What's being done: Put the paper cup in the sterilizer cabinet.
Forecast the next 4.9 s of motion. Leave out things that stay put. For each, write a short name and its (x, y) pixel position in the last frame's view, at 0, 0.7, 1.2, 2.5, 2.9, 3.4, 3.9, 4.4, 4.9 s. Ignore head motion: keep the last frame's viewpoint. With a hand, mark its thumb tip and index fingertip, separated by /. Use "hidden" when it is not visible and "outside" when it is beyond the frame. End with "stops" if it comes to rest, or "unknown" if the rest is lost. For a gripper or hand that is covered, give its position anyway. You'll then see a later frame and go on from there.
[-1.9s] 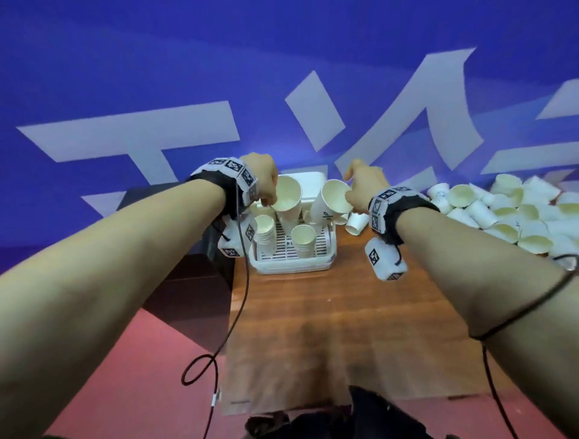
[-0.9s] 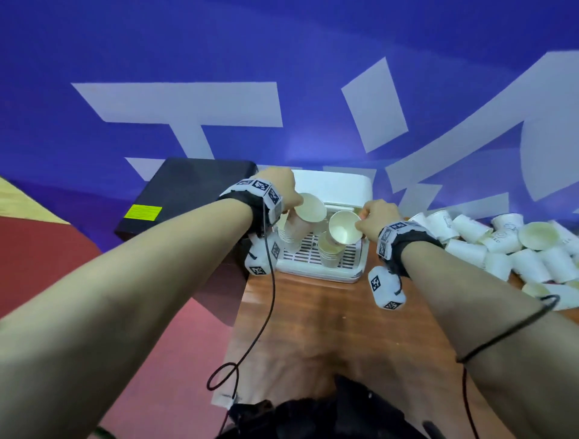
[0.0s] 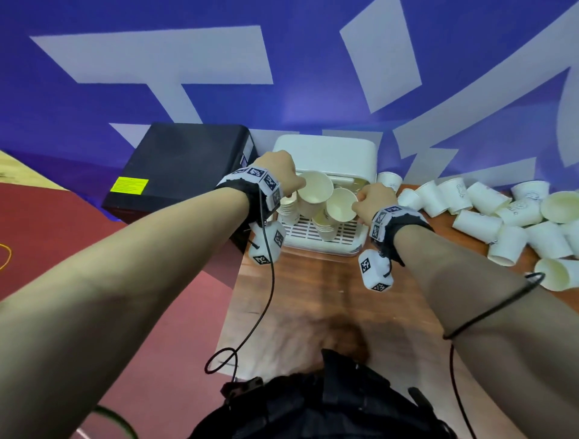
white paper cup: (314, 193) (315, 196) (326, 207) stops
white paper cup with percent sign: (340, 207) (327, 217) hidden hidden hidden hidden hidden hidden hidden
white paper cup: (477, 226) (477, 226) (477, 226) (477, 226) (488, 224) (481, 231) (461, 232) (361, 206) (304, 187)
white paper cup: (508, 245) (508, 245) (508, 245) (508, 245) (509, 243) (512, 246) (514, 256) (422, 243) (346, 214)
left hand: (297, 183)/(289, 192) (296, 188)/(291, 196) (316, 196)/(306, 201) (464, 224)/(455, 225) (499, 222)/(472, 214) (492, 234)/(466, 214) (446, 219)/(432, 219) (338, 196)/(328, 203) (282, 180)/(275, 186)
right hand: (359, 207)/(357, 210) (354, 203)/(356, 214) (395, 222)/(393, 230) (550, 254)/(555, 253) (511, 244)/(518, 237) (515, 249)/(522, 245) (540, 259)/(538, 248) (456, 239)/(450, 235) (378, 201)/(375, 203)

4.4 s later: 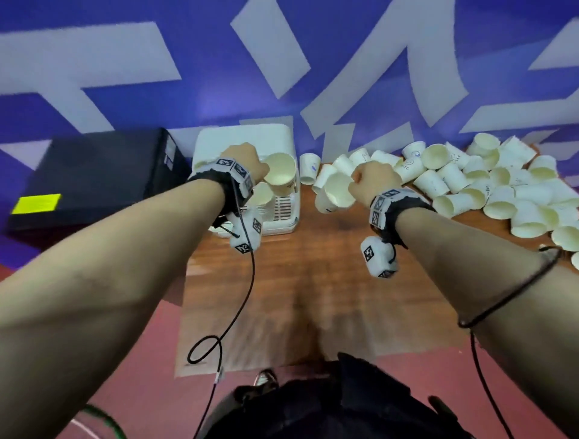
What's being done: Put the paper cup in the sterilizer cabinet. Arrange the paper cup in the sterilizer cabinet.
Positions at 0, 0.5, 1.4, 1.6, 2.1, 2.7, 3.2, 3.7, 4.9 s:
white paper cup: (280, 173) (225, 162) (214, 174) (225, 175) (252, 183) (256, 188) (257, 188) (248, 185) (240, 181)
white paper cup: (336, 193) (268, 179) (254, 187) (253, 191) hidden hidden hidden hidden hidden
stack of white paper cups: (261, 202) (261, 202) (261, 202) (261, 202) (261, 202) (261, 202) (260, 196) (250, 191) (241, 187)
left hand: (258, 167)/(251, 175) (201, 158)/(196, 167) (195, 173)/(188, 179) (204, 173)/(200, 182) (234, 175)/(223, 183) (239, 212)/(237, 208) (261, 217)/(244, 193) (251, 210)/(236, 192) (254, 204)/(254, 209)
right hand: (359, 183)/(355, 183) (291, 162)/(290, 166) (271, 172)/(273, 181) (277, 171)/(279, 181) (306, 181)/(305, 191) (298, 197)/(296, 201) (273, 214)/(275, 187) (244, 202)/(255, 191) (285, 202)/(281, 196)

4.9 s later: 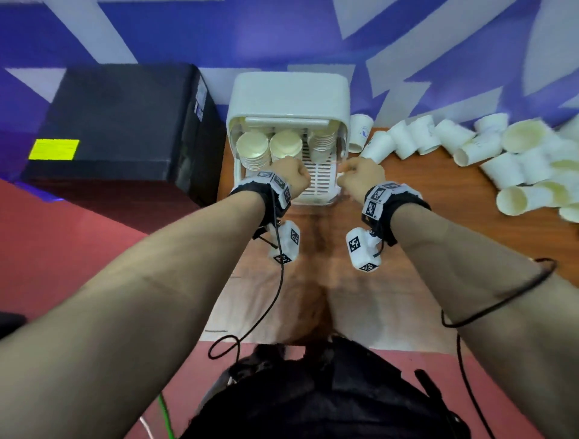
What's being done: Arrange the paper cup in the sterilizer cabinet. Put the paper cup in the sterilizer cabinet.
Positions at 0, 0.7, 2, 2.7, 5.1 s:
white paper cup: (527, 136) (527, 136) (525, 145) (447, 167) (321, 174)
white paper cup: (523, 200) (523, 200) (524, 195) (509, 210) hidden
left hand: (302, 176)/(302, 182) (504, 181)/(491, 189) (520, 137)/(502, 144) (438, 155)/(429, 164) unknown
right hand: (339, 179)/(335, 171) outside (525, 200)/(531, 187) (534, 205)/(539, 208) unknown

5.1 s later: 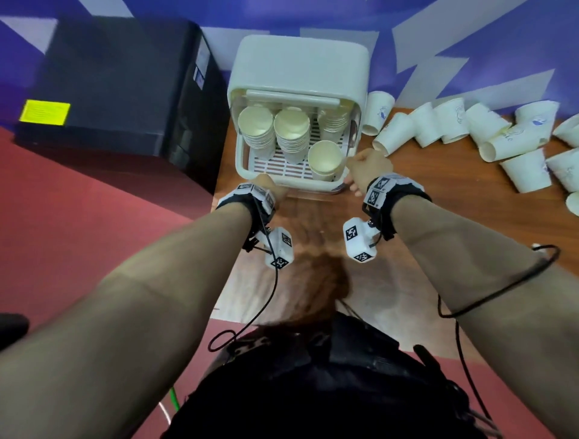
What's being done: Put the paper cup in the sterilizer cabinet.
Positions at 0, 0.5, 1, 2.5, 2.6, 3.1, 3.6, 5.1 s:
white paper cup: (508, 145) (508, 145) (508, 145) (466, 140) (444, 137) (291, 156) (273, 154) (324, 156)
white paper cup: (527, 170) (527, 170) (527, 170) (524, 173) (502, 166) (359, 181) (342, 162) hidden

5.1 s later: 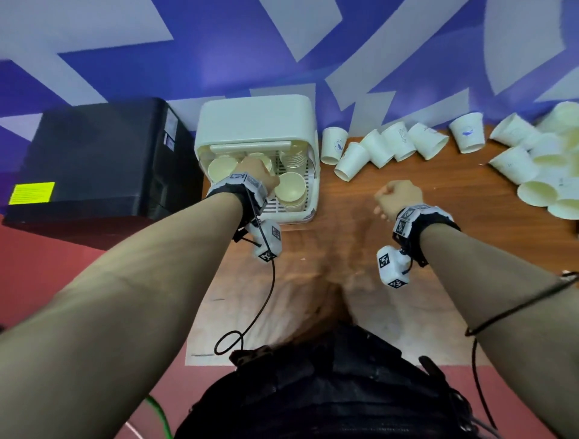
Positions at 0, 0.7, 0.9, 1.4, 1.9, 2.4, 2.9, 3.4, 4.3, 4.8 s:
white paper cup with rabbit drawing: (398, 141) (398, 141) (398, 141) (398, 141) (420, 135) (378, 122) (248, 190) (252, 173) (292, 187) (292, 187)
white paper cup with hello print: (428, 141) (428, 141) (428, 141) (428, 141) (452, 144) (419, 153) (313, 208) (289, 180) hidden hidden
left hand: (275, 178)/(266, 188) (367, 176)/(366, 178) (390, 153)/(382, 153) (406, 136)/(392, 124) (424, 131)/(419, 130) (364, 131)/(365, 134) (226, 199)/(231, 202) (227, 174)/(230, 182) (273, 181)/(279, 179) (335, 190)/(340, 178)
right hand: (381, 194)/(374, 200) (467, 203)/(460, 213) (468, 173)/(463, 176) (448, 146)/(449, 139) (470, 139)/(469, 147) (441, 147)/(445, 154) (336, 201)/(343, 206) (309, 172)/(315, 178) (363, 185)/(361, 195) (417, 206)/(420, 207)

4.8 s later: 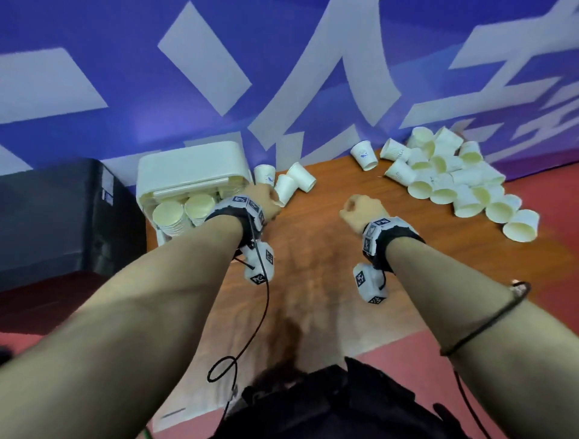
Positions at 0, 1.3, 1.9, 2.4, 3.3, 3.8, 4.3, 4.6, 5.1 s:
white paper cup: (401, 172) (401, 172) (396, 175) (343, 186) (232, 205) (239, 211) (237, 215) hidden hidden
white paper cup with percent sign: (422, 184) (422, 184) (420, 188) (387, 196) (301, 222) (297, 221) (254, 201) (233, 213) (233, 213)
left hand: (276, 209)/(279, 200) (402, 168)/(393, 163) (394, 170)/(390, 172) (341, 182)/(337, 178) (233, 214)/(229, 213) (249, 212)/(240, 216) (227, 233)/(227, 229) (214, 246)/(215, 247) (280, 216)/(276, 223)
right hand: (341, 210)/(344, 211) (432, 187)/(434, 173) (432, 174)/(429, 173) (405, 185)/(398, 185) (321, 211)/(319, 211) (314, 213)/(313, 213) (268, 197)/(270, 194) (253, 202)/(254, 201) (351, 206)/(346, 211)

